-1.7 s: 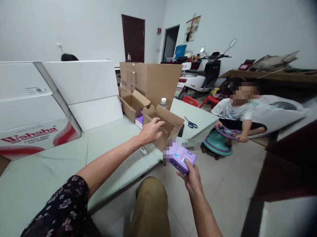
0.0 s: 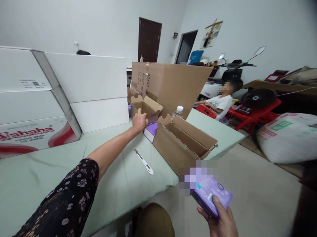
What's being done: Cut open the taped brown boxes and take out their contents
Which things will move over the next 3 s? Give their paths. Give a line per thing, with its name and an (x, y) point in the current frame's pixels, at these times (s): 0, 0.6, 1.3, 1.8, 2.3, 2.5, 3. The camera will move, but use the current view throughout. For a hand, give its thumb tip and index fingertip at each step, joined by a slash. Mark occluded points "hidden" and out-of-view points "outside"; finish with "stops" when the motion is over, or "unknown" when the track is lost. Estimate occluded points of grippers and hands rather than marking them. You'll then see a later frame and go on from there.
purple tissue pack: (210, 193) (207, 190) (205, 184) (191, 174) (188, 173) (189, 174) (187, 187)
open empty brown box: (146, 110) (146, 110) (144, 109) (142, 107) (138, 109) stops
left hand: (146, 119)/(146, 117) (147, 116)/(145, 115) (144, 112)/(143, 112) (139, 114)/(138, 108) (140, 151)/(140, 137) (142, 165)/(143, 150) (176, 197)/(173, 173)
right hand: (211, 193)/(212, 190) (210, 192)/(213, 189) (204, 183)/(208, 181) (192, 176)/(195, 175) (195, 179)/(195, 179) (196, 181)/(196, 180) (199, 198)/(198, 180)

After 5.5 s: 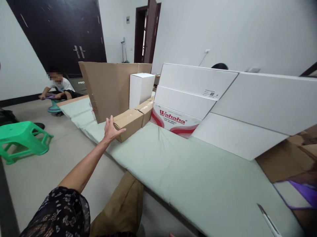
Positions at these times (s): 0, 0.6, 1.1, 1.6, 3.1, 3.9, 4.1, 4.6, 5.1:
brown box with clear tape: (128, 124) (124, 136) (173, 159) (181, 163) (182, 165) (195, 172) (196, 171) (199, 171) (197, 169)
white utility knife: (269, 221) (269, 221) (269, 221) (269, 221) (255, 214) (245, 199) (258, 205) (269, 198) (227, 173)
left hand: (126, 129)/(111, 115) (120, 143)/(105, 127) (156, 170)/(154, 141) (160, 166)/(157, 141) (161, 166)/(159, 151) (170, 173)/(164, 152) (171, 169)/(167, 146) (178, 167)/(173, 143) (176, 161)/(174, 141)

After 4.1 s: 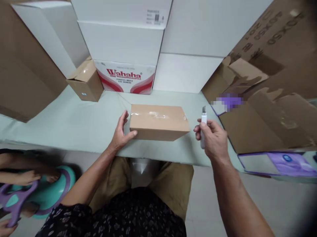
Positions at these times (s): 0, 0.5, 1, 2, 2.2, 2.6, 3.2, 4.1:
white utility knife: (204, 127) (207, 116) (170, 108) (126, 95) (132, 98) (104, 94) (109, 99) (107, 102)
left hand: (136, 132)/(127, 111) (140, 128)/(130, 105) (138, 122)/(131, 102) (139, 121)/(136, 102) (139, 121)/(136, 103) (139, 121)/(136, 103) (140, 127)/(136, 101) (140, 125)/(135, 101)
right hand: (199, 121)/(199, 122) (212, 112)/(203, 114) (181, 116)/(176, 115) (156, 109)/(155, 112) (161, 111)/(159, 112) (152, 111)/(154, 114) (154, 109)/(156, 113) (154, 109)/(155, 112)

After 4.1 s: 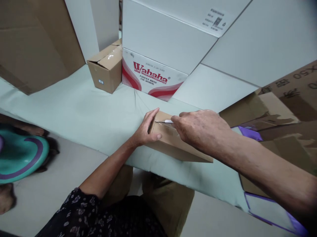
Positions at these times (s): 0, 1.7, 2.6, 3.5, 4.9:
brown box with clear tape: (178, 138) (180, 138) (178, 138) (180, 138) (185, 141)
white utility knife: (170, 122) (187, 129) (177, 128) (207, 141) hidden
left hand: (162, 138)/(160, 108) (160, 136)/(159, 109) (161, 136)/(158, 109) (158, 137)/(157, 110) (157, 136)/(153, 120)
right hand: (183, 125)/(180, 128) (196, 132)/(194, 135) (191, 135)/(184, 135) (221, 146)/(212, 146) (206, 146)/(204, 147)

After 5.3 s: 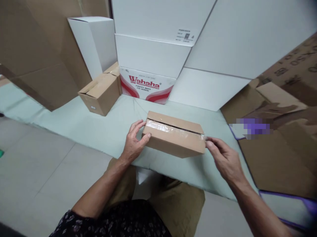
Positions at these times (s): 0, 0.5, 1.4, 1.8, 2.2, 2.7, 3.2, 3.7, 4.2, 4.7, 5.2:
brown box with clear tape: (174, 134) (173, 135) (171, 140) (171, 141) (171, 139) (173, 136) stops
left hand: (148, 134)/(147, 123) (149, 135)/(147, 129) (139, 138)/(146, 140) (140, 140)/(145, 140) (144, 140)/(150, 135) (143, 140)/(151, 136) (144, 138)/(154, 129) (161, 130)/(160, 133) (146, 123)/(151, 118) (165, 134)/(162, 118) (164, 133)/(161, 118)
right hand: (207, 141)/(203, 139) (202, 149)/(205, 146) (201, 169)/(198, 156) (199, 169)/(197, 157) (194, 148)/(190, 146) (183, 120)/(185, 114) (177, 124)/(177, 117) (177, 126)/(177, 119) (178, 126)/(177, 119) (184, 128)/(180, 114) (207, 128)/(204, 122)

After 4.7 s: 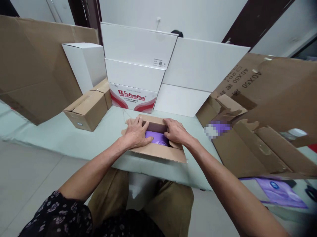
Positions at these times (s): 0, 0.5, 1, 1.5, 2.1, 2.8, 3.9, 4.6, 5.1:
right hand: (167, 132)/(163, 121) (182, 130)/(181, 125) (183, 135)/(182, 134) (179, 137)/(178, 140) (164, 137)/(165, 134) (156, 139)/(158, 131) (153, 135)/(159, 137) (150, 139)/(158, 141) (152, 138)/(161, 135)

